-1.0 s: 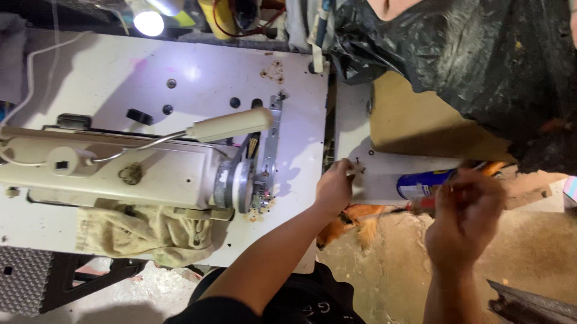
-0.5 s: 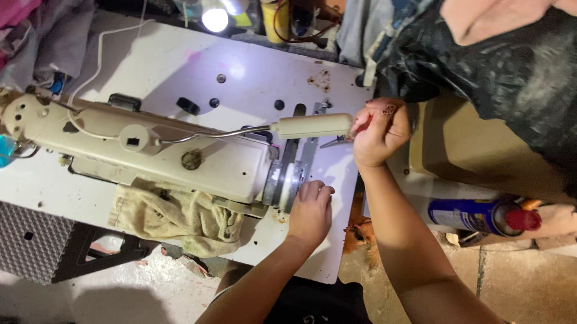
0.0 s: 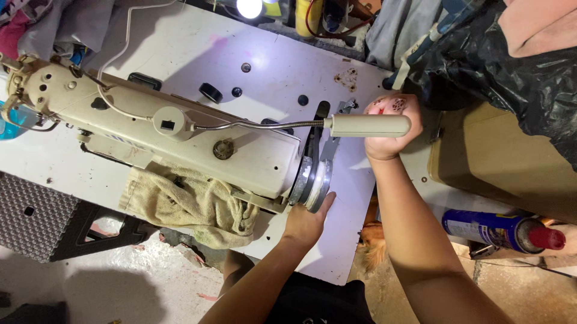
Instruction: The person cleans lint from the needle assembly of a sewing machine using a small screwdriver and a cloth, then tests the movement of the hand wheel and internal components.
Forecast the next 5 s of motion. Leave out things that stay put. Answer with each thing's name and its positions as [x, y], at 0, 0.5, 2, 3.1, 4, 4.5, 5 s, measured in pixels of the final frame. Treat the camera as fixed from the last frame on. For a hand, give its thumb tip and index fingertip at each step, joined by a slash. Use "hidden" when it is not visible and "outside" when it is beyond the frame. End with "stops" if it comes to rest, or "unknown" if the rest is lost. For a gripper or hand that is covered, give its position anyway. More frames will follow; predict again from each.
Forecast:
red-handled screwdriver: [375, 113] hidden hidden hidden hidden [342, 134] hidden
left hand: [313, 213]/[331, 194] [316, 213]/[331, 197] [320, 207]/[323, 203] [325, 210]/[327, 207] [331, 215]/[333, 212] [331, 207]/[334, 204] [340, 192]/[344, 184]
right hand: [398, 97]/[385, 107] [365, 111]/[373, 118] [368, 118]/[365, 119] [353, 106]/[348, 107] [387, 100]/[368, 112] [367, 121]/[353, 128] [367, 114]/[362, 122]

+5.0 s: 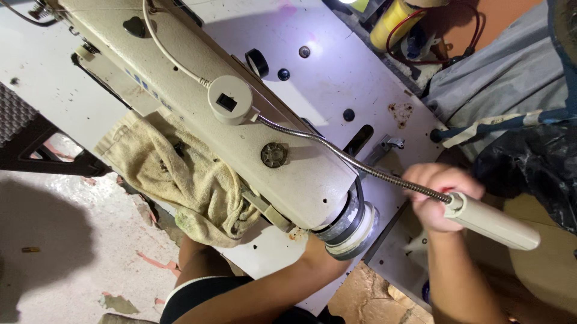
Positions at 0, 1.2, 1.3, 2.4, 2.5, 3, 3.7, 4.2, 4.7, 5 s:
red-handled screwdriver: hidden hidden hidden [432, 183] [433, 186] [431, 177] [429, 167] [411, 166] [411, 170] [412, 177]
left hand: [345, 233]/[352, 225] [404, 183]/[406, 166] [402, 183]/[403, 166] [437, 178]/[430, 175] [439, 180]/[432, 179] [413, 180]/[395, 158] [410, 194]/[378, 165] [387, 196]/[359, 171] [402, 177]/[407, 158] [397, 177]/[405, 160]
right hand: [452, 195]/[430, 192] [433, 189]/[437, 202] [439, 190]/[438, 206] [489, 174]/[459, 187] [479, 175]/[464, 178] [437, 191]/[433, 180] [436, 177]/[437, 170] [430, 185]/[430, 177] [414, 182]/[413, 161] [422, 191]/[445, 197]

